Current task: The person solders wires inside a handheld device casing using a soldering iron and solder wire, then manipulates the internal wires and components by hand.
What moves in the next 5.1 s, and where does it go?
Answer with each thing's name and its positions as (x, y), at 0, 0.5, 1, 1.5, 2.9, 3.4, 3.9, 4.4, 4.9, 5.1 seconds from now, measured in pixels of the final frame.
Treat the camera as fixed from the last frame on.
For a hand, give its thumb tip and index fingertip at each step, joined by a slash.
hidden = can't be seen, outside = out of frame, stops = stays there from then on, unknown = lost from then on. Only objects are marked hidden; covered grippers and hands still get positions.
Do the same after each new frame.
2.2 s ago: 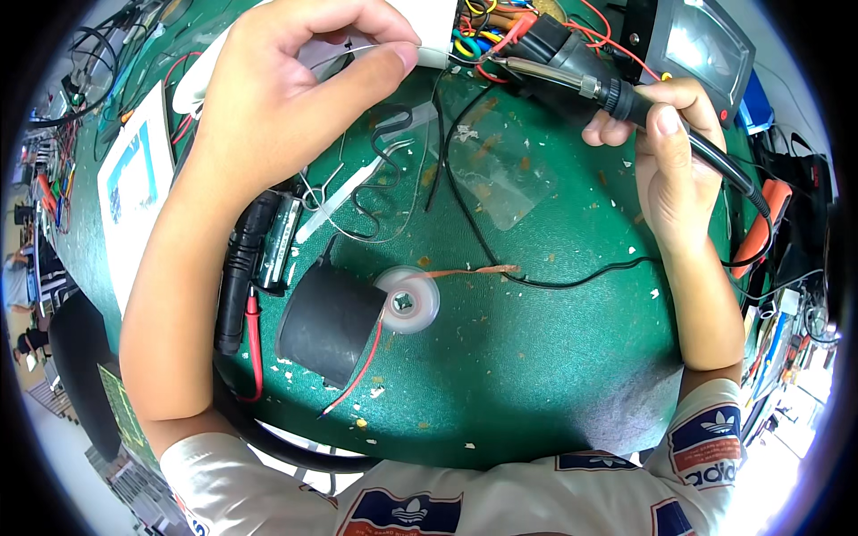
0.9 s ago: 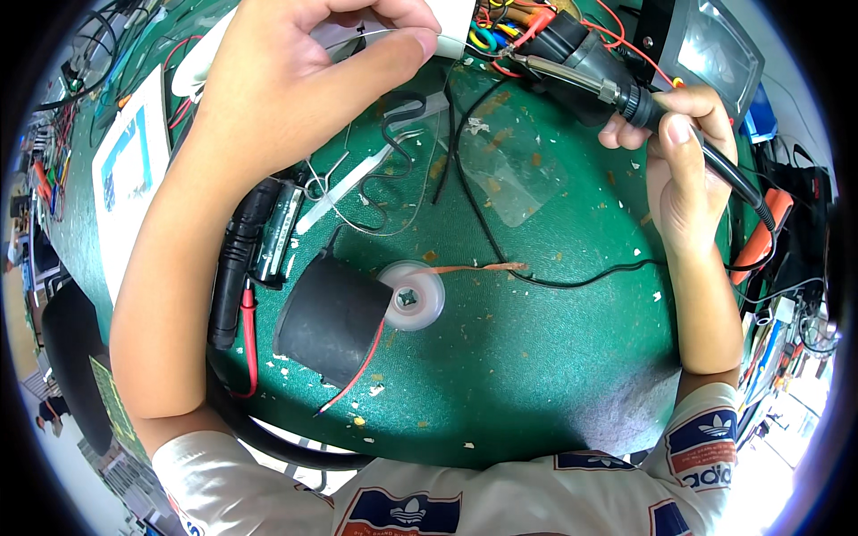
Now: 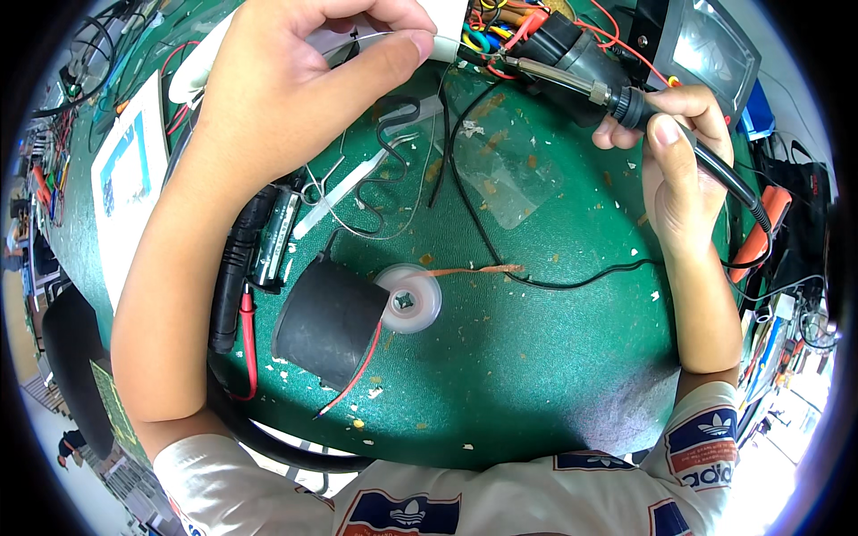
right hand: (654, 120)/(646, 103) (658, 117)/(645, 100) (661, 116)/(646, 100) (669, 121)/(650, 105) (684, 125)/(658, 103) stops

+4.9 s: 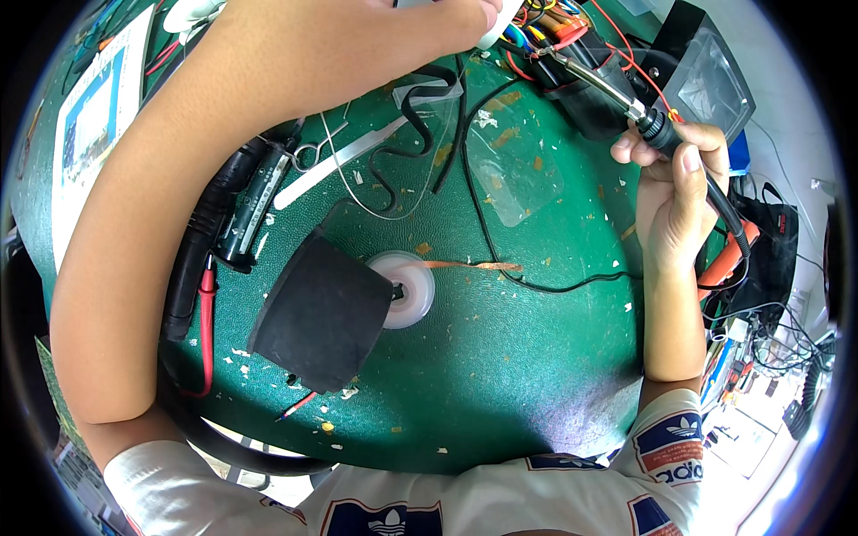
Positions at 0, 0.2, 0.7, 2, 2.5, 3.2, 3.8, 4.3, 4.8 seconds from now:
soldering iron: (657, 130) (657, 129) hidden (667, 160) (684, 160) (716, 122) (660, 48) (640, 31) (636, 37)
solder wire: (500, 12) (504, 19) (503, 17) (474, 68) (442, 213) stops
white handheld device casing: (503, 24) (503, 24) (503, 24) (503, 24) outside outside outside outside outside
black cylindrical component with colored wires: (591, 88) (591, 88) (591, 88) (591, 88) (591, 88) (590, 85) (582, 78) (570, 74) (592, 86)
left hand: (490, 24)/(489, 19) (478, 25)/(477, 21) (481, 26)/(484, 24) (465, 64)/(507, 34) (458, 70)/(487, 43) (466, 68)/(492, 55) (483, 69)/(502, 51) (482, 66)/(502, 47) (471, 58)/(494, 37)

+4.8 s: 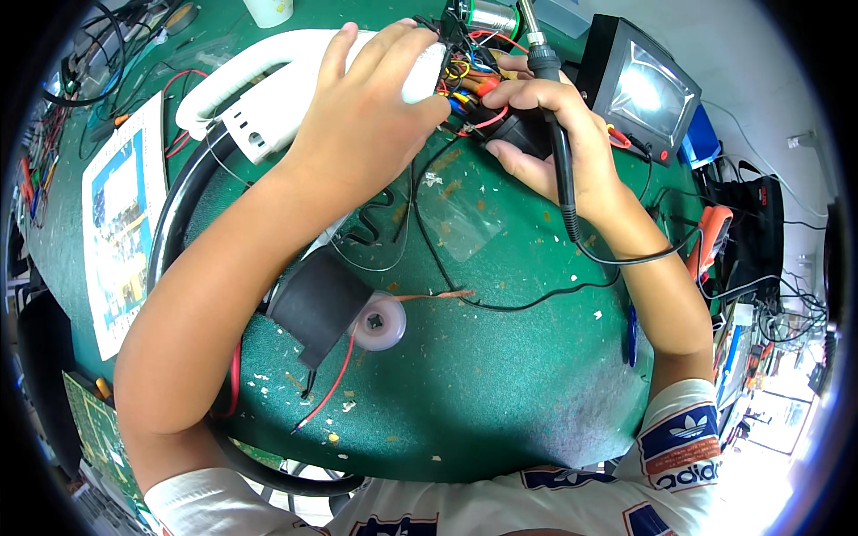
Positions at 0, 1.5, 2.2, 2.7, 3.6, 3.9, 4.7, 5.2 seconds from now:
soldering iron: (546, 68) (641, 184) (655, 322) (654, 338) (652, 323) stops
solder wire: (395, 263) (395, 263) (395, 263) (395, 263) (395, 263) (427, 295) (455, 381) (482, 379)
white handheld device casing: (292, 88) (378, 92) (481, 199) (504, 228) (486, 206) stops
black cylindrical component with colored wires: (520, 123) (601, 235) (591, 354) (602, 368) (588, 354) (587, 353) (601, 351) (600, 348)
left hand: (413, 123)/(427, 103) (410, 115)/(482, 64) (466, 224)/(569, 198) (478, 246)/(571, 222) (490, 301)/(537, 261) (439, 311)/(474, 297) (494, 392)/(491, 378) (502, 383)/(491, 377)
right hand: (501, 141)/(507, 101) (591, 236)/(614, 219) (601, 355)/(630, 355) (596, 372)/(629, 370) (587, 365)/(634, 352) (586, 358)/(631, 349) stops

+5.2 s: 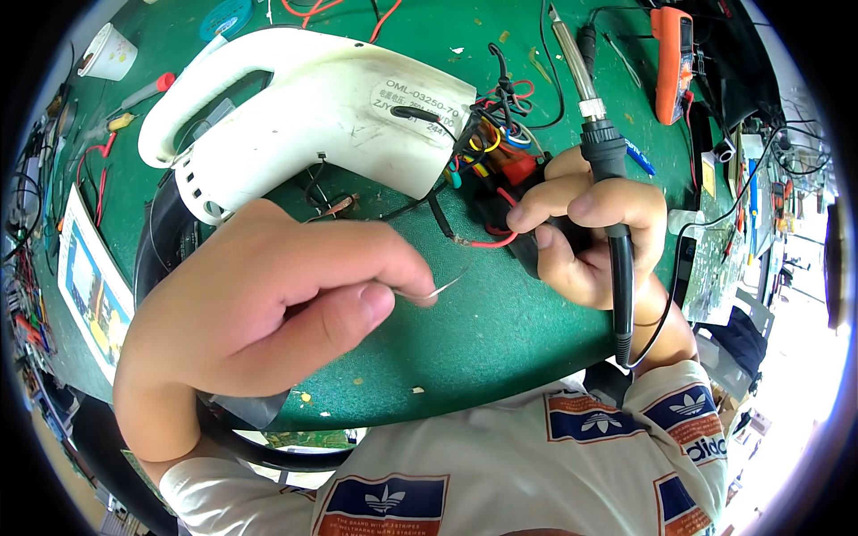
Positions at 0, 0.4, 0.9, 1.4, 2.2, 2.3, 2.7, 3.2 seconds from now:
soldering iron: (605, 150) (615, 133) (579, 152) (593, 135) (574, 29) (604, 25) (723, 37) (708, 51)
solder wire: (413, 295) (405, 210) (403, 239) (398, 235) (345, 113) (344, 116) (282, 74) (280, 93)
black cylindrical component with colored wires: (526, 208) (524, 206) (529, 214) (516, 185) (382, 59) stops
left hand: (377, 300)/(383, 294) (385, 213)/(386, 234) (375, 241)/(383, 258) (372, 246)/(374, 257) (297, 146)/(316, 121) (298, 144)/(313, 119) (248, 114)/(261, 105) (242, 122)/(243, 123)
right hand: (538, 226)/(583, 205) (537, 212)/(576, 187) (535, 213)/(545, 220) (528, 197)/(561, 190) (593, 85)/(565, 32) (677, 102)/outside (824, 200)/(743, 32) (753, 115)/(725, 25)

